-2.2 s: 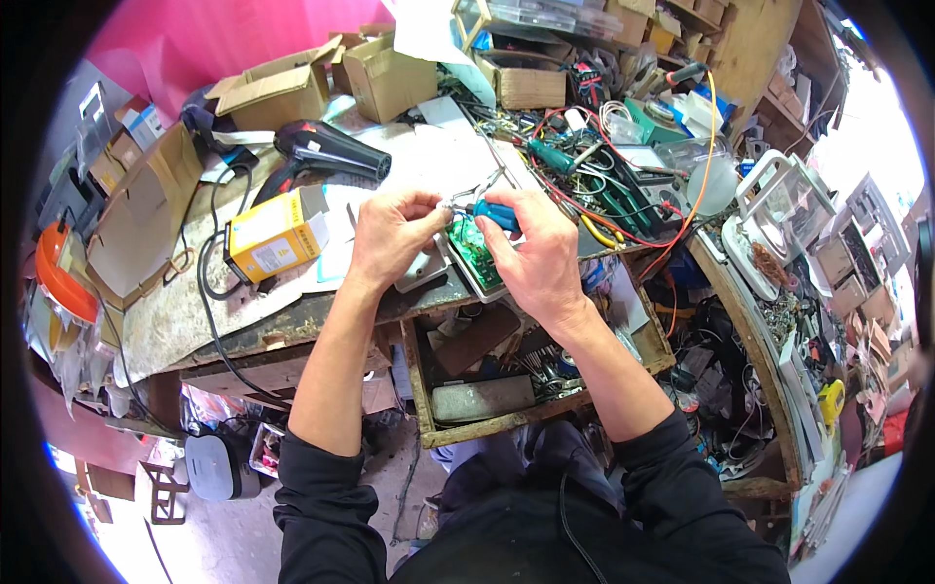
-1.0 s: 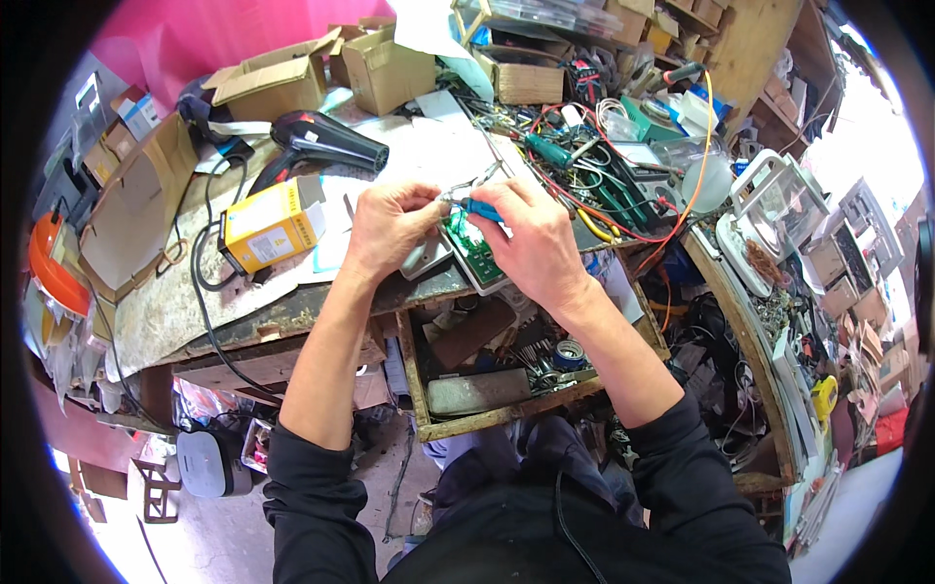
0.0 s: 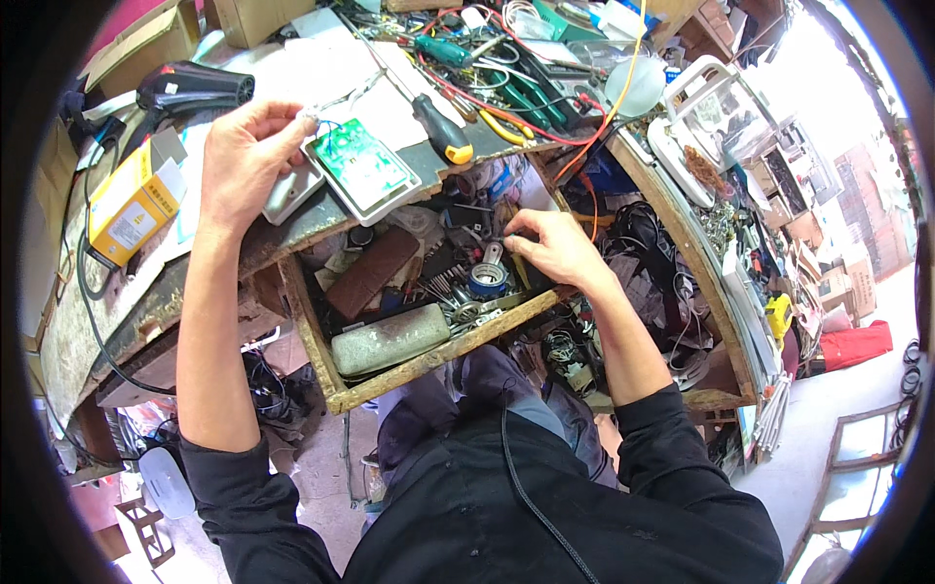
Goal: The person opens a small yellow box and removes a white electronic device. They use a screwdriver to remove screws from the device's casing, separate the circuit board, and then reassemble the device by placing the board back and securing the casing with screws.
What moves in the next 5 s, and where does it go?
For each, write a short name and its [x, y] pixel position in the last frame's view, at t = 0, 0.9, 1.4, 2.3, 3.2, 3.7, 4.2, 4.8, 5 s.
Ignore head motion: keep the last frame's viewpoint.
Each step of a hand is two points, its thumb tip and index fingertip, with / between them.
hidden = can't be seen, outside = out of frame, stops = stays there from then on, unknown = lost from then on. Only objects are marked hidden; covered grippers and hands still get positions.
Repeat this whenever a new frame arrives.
blue-handled screwdriver: [465, 179] [490, 256] stops
small yellow-handled screwdriver: [519, 266] [514, 257] [511, 249] [501, 245] [504, 230] [416, 123] [366, 127] [354, 138] [350, 138]
left hand: [311, 120]/[311, 116] [257, 111]/[252, 81] [499, 260]/[496, 230] [472, 256]/[475, 235] [485, 245]/[484, 227] [300, 136]/[282, 102] [309, 140]/[306, 112] [306, 147]/[301, 118] [304, 151]/[301, 120]
right hand: [509, 243]/[512, 233] [504, 243]/[511, 232] [514, 231]/[518, 227] [522, 244]/[524, 227] [501, 197]/[477, 201] [402, 127]/[397, 129] [358, 135]/[358, 124] [353, 139]/[351, 136] [351, 140]/[349, 138]

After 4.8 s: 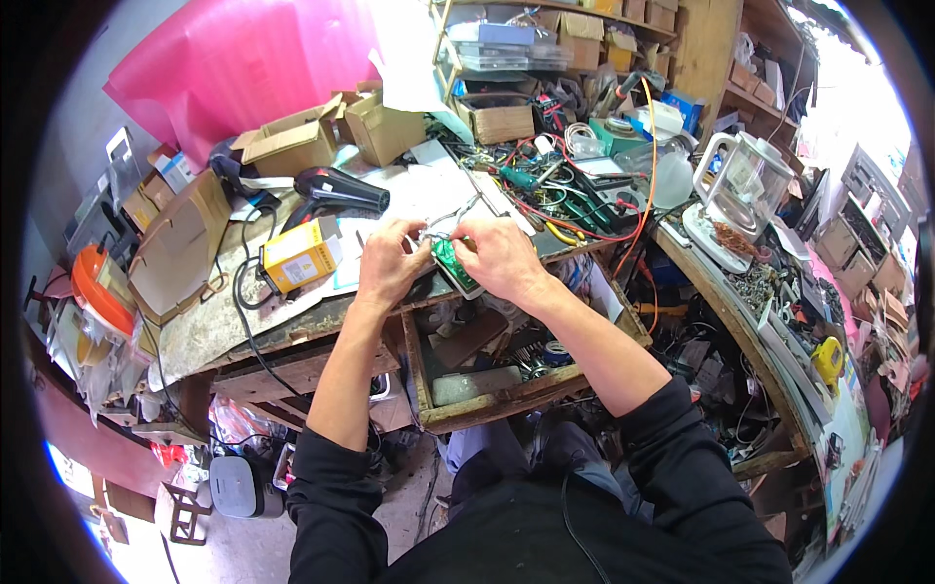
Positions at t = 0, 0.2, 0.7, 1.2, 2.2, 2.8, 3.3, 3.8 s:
small yellow-handled screwdriver: [456, 239] [454, 239] [462, 238] [461, 232] [444, 236] [443, 236] [435, 239] [434, 240]

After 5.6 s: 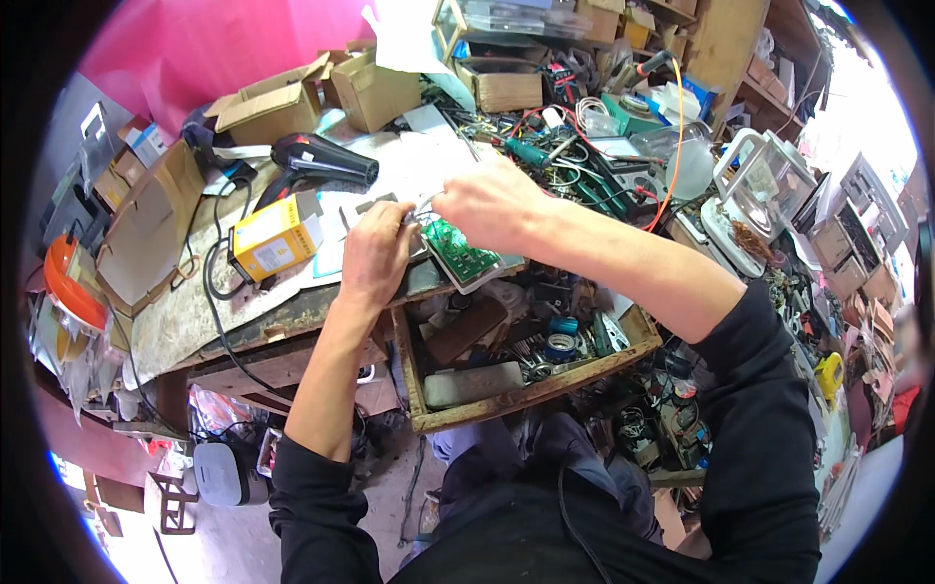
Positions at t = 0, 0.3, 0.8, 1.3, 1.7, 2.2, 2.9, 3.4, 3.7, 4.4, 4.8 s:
small yellow-handled screwdriver: [432, 209] [440, 199] [425, 211] [437, 203] [441, 184] [452, 186] [453, 183] [451, 189] [449, 191] [435, 198] [437, 196]
right hand: [456, 217]/[462, 209] [439, 200]/[440, 195] [445, 213]/[446, 205] [451, 215]/[466, 209] [429, 186]/[433, 176] [438, 197]/[439, 181] [436, 193]/[445, 187] [431, 188]/[447, 186] [434, 189]/[455, 187] [443, 203]/[457, 191] [444, 202]/[451, 189]

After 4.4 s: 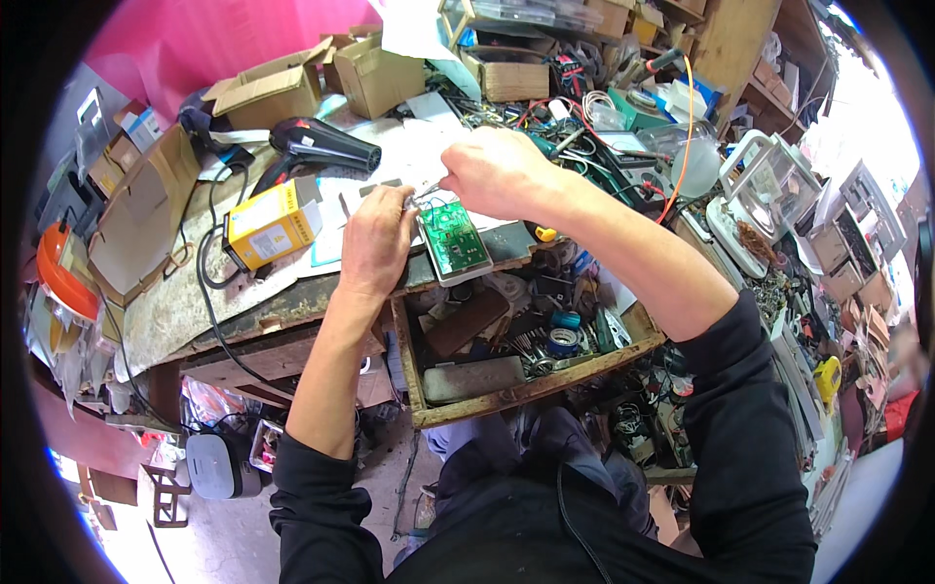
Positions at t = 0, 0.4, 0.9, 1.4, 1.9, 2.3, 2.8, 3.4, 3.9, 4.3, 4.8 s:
left hand: [411, 212]/[408, 192] [411, 212]/[407, 191] [413, 212]/[409, 193] [412, 211]/[408, 191] [412, 212]/[408, 192] [414, 212]/[409, 192] [414, 212]/[405, 187] [413, 212]/[405, 172] [410, 215]/[406, 172] [400, 205]/[391, 172] [389, 200]/[389, 181]
right hand: [449, 191]/[463, 179] [451, 190]/[458, 177] [456, 181]/[454, 173] [449, 182]/[446, 173] [446, 184]/[441, 179] [445, 188]/[447, 183] [436, 199]/[440, 191] [423, 214]/[430, 194] [430, 194]/[435, 192] [444, 187]/[451, 185] [444, 189]/[452, 181]

